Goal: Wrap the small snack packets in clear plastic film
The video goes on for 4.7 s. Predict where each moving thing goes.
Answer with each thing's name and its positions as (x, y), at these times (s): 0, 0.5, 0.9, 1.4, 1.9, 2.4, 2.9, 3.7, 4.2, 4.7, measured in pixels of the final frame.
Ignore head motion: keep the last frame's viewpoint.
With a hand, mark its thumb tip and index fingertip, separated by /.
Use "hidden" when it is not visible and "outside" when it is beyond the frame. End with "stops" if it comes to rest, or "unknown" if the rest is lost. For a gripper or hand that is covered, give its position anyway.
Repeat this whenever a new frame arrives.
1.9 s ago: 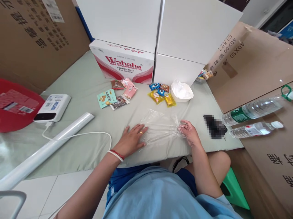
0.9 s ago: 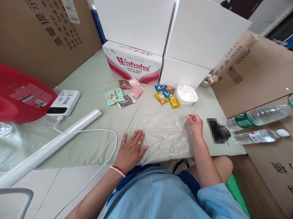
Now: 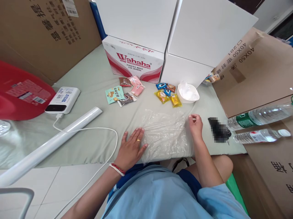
clear plastic film sheet: (166, 135) (165, 134) (164, 133) (165, 133) (163, 127) (157, 131) (161, 126) (159, 123) (161, 126) (163, 127)
pink snack packets: (136, 86) (136, 86) (136, 86) (136, 86) (136, 86) (136, 86) (135, 82) (141, 82) (171, 117) (167, 121)
dark brown snack packet with white edges: (127, 99) (127, 99) (127, 99) (127, 99) (127, 99) (124, 101) (125, 105) stops
left hand: (145, 143)/(145, 129) (156, 127)/(155, 118) (155, 126)/(152, 116) (154, 126)/(153, 117) (155, 127)/(154, 118) (155, 127)/(155, 120) (155, 127)/(155, 119) (154, 127)/(155, 118) (155, 127)/(155, 119) (159, 134)/(154, 117)
right hand: (190, 116)/(191, 116) (172, 150)/(172, 136) (181, 137)/(181, 126) (168, 109)/(167, 105) (155, 104)/(155, 105) (131, 104)/(126, 98) (138, 93)/(131, 90) (140, 86)/(141, 81) (170, 120)/(167, 114) (165, 127)/(164, 115)

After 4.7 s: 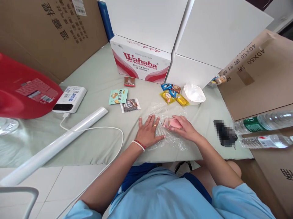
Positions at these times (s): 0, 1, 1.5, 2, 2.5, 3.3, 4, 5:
left hand: (164, 136)/(159, 118) (154, 145)/(151, 124) unknown
right hand: (170, 129)/(170, 117) (173, 128)/(172, 119) (169, 125)/(168, 115) (170, 127)/(166, 120) (171, 125)/(165, 117) (187, 150)/(185, 148) (192, 129)/(190, 130) (169, 116)/(168, 114)

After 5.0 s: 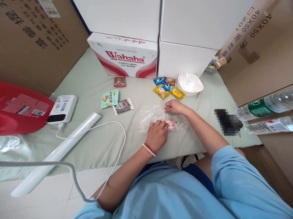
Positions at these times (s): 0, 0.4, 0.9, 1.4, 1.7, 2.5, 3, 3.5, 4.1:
clear plastic film sheet: (165, 119) (161, 124) (164, 127) (165, 127) (164, 127) (168, 124) (165, 124) (159, 123) (165, 125)
pink snack packets: (170, 124) (168, 127) (163, 126) (164, 127) (163, 127) (166, 125) (164, 124) (159, 123) (165, 125)
left hand: (167, 128)/(168, 126) (165, 129)/(168, 126) (145, 121)/(148, 118) (155, 128)/(158, 130) (151, 135)/(153, 136) (165, 130)/(165, 128) (165, 134)/(167, 124) (164, 134)/(167, 129) (165, 128)/(164, 125)
right hand: (165, 112)/(164, 109) (169, 125)/(162, 123) (169, 128)/(161, 127) (168, 128)/(160, 127) (168, 133)/(161, 129) (165, 132)/(162, 133) (178, 121)/(180, 121) (165, 119)/(164, 122) (169, 127)/(167, 122)

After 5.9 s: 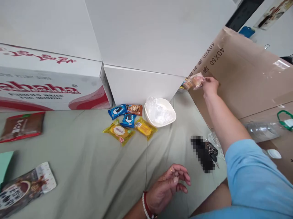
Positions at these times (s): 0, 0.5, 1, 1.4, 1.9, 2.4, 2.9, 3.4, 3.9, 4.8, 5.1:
clear plastic film sheet: (197, 81) (194, 83) (189, 85) stops
pink snack packets: (197, 81) (194, 83) (189, 85) stops
clear plastic film sheet: (160, 111) (160, 111) (160, 111) (157, 111) (133, 162) (136, 162) (125, 167) (126, 161) (117, 176) (118, 169) (117, 193)
left hand: (180, 180)/(187, 174) (184, 184)/(190, 178) (194, 185)/(195, 188) outside/(206, 212) (114, 199)/(116, 190) (111, 185)/(109, 185) (112, 180)/(107, 172) (99, 181)/(94, 175) (108, 191)/(108, 191) (88, 185)/(90, 184) (91, 208)/(98, 193)

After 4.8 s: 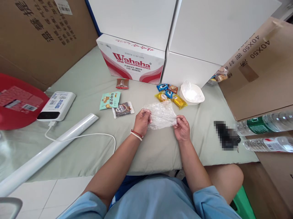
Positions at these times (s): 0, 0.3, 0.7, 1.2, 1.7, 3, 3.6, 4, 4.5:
clear plastic film sheet: (161, 115) (160, 124) (162, 124) (161, 123) (167, 125) (161, 122) (166, 130) (169, 143) (166, 139)
left hand: (153, 109)/(150, 114) (158, 113)/(155, 116) (155, 112)/(154, 115) (152, 111)/(151, 113) (148, 108)/(152, 111) (147, 107)/(152, 112) (142, 111)/(144, 112) (146, 131)/(152, 113) (149, 117)/(148, 125)
right hand: (178, 118)/(178, 118) (178, 119)/(171, 111) (176, 123)/(174, 114) (179, 123)/(175, 111) (195, 131)/(194, 124) (159, 109)/(161, 111) (178, 158)/(172, 157) (184, 151)/(190, 137) (187, 134)/(187, 136)

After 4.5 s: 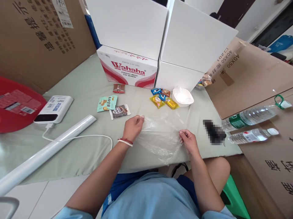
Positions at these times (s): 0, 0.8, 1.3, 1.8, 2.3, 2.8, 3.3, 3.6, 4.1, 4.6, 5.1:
clear plastic film sheet: (161, 137) (166, 133) (162, 132) (161, 136) (162, 134) (162, 133) (161, 134) (162, 135) (161, 134) stops
blue snack packet: (156, 91) (156, 91) (156, 91) (153, 90) (159, 87) (150, 142) stops
blue snack packet: (163, 97) (163, 97) (162, 93) (157, 89) (163, 86) (163, 128) (164, 120) (157, 128) (163, 128) (159, 124) (158, 124)
left hand: (145, 116)/(144, 124) (151, 124)/(151, 117) (152, 124)/(151, 117) (152, 124)/(151, 118) (151, 124)/(152, 118) (150, 126)/(153, 122) (150, 125)/(153, 120) (150, 124)/(153, 120) (150, 125)/(153, 120) (149, 124)/(152, 120) (148, 124)/(149, 119)
right hand: (179, 130)/(179, 133) (185, 120)/(185, 121) (158, 95)/(164, 94) (160, 92)/(154, 88) (160, 94)/(160, 87) (163, 131)/(157, 130) (164, 122)/(160, 117) (158, 133)/(153, 125) (163, 121)/(159, 121) (158, 127)/(156, 121) (160, 140)/(156, 134)

